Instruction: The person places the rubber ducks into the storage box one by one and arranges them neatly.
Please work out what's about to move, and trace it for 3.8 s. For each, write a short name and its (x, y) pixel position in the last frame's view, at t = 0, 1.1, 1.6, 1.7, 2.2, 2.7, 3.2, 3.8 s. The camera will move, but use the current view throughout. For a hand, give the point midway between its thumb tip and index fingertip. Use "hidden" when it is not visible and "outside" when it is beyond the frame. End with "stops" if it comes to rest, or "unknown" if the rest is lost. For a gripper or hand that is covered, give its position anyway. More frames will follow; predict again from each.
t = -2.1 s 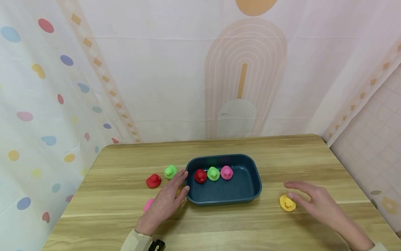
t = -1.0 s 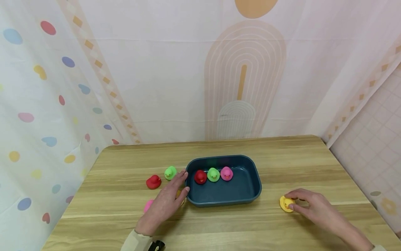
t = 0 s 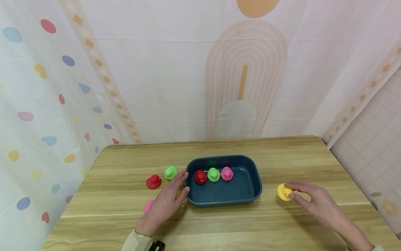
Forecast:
yellow rubber duck: (285, 192) (268, 179) (258, 174) (257, 173) (249, 171) (244, 170) (242, 170) (240, 172)
right hand: (276, 191) (259, 177) (251, 172) (249, 171) (241, 169) (236, 168) (233, 168) (231, 169)

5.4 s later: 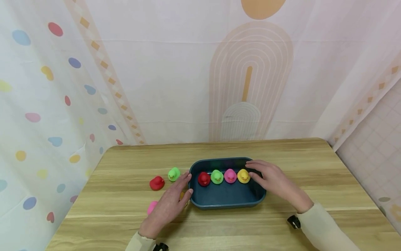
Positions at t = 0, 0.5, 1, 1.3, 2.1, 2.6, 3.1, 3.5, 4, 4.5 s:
red rubber duck: (157, 183) (157, 183) (157, 183) (157, 183) (157, 183) (158, 183) (157, 181) (157, 178) (163, 176) (170, 178)

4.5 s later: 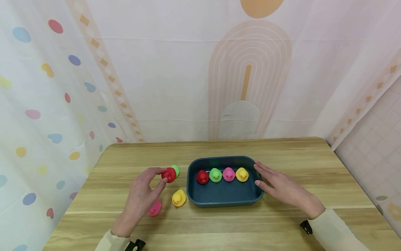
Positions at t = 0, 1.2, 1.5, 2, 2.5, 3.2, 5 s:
red rubber duck: (169, 175) (188, 184) (195, 187) (199, 187) (202, 189) (205, 192) (205, 194)
left hand: (158, 175) (180, 185) (185, 188) (189, 189) (193, 190) (196, 193) (183, 186)

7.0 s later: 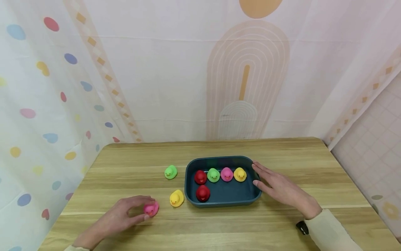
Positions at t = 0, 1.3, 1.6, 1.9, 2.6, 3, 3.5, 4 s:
pink rubber duck: (151, 208) (163, 205) (169, 203) (176, 202) (187, 196) (197, 191) (207, 187) (213, 186)
left hand: (145, 208) (155, 203) (161, 202) (167, 200) (179, 194) (188, 190) (198, 186) (204, 184)

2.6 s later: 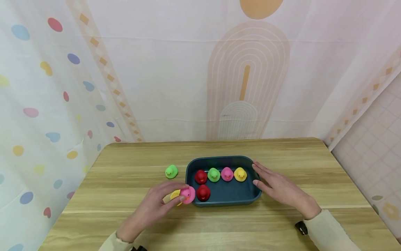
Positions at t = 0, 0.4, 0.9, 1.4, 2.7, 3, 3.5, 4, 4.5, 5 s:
pink rubber duck: (187, 195) (197, 190) (206, 186) (213, 186) (217, 191) stops
left hand: (179, 193) (188, 189) (198, 185) (204, 184) (209, 190) (210, 190) (210, 190) (210, 191) (202, 186) (184, 186)

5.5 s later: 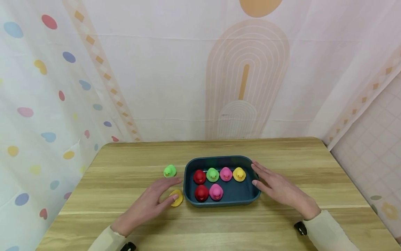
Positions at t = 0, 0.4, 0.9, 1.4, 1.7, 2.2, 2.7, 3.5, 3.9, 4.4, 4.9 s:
yellow rubber duck: (176, 198) (176, 198) (176, 198) (175, 199) (175, 197) (175, 195) (182, 193) (202, 190) (212, 187) (222, 185) (226, 184)
left hand: (171, 188) (167, 190) (168, 196) (166, 198) (166, 196) (166, 194) (174, 192) (194, 190) (203, 188) (213, 186) (219, 184)

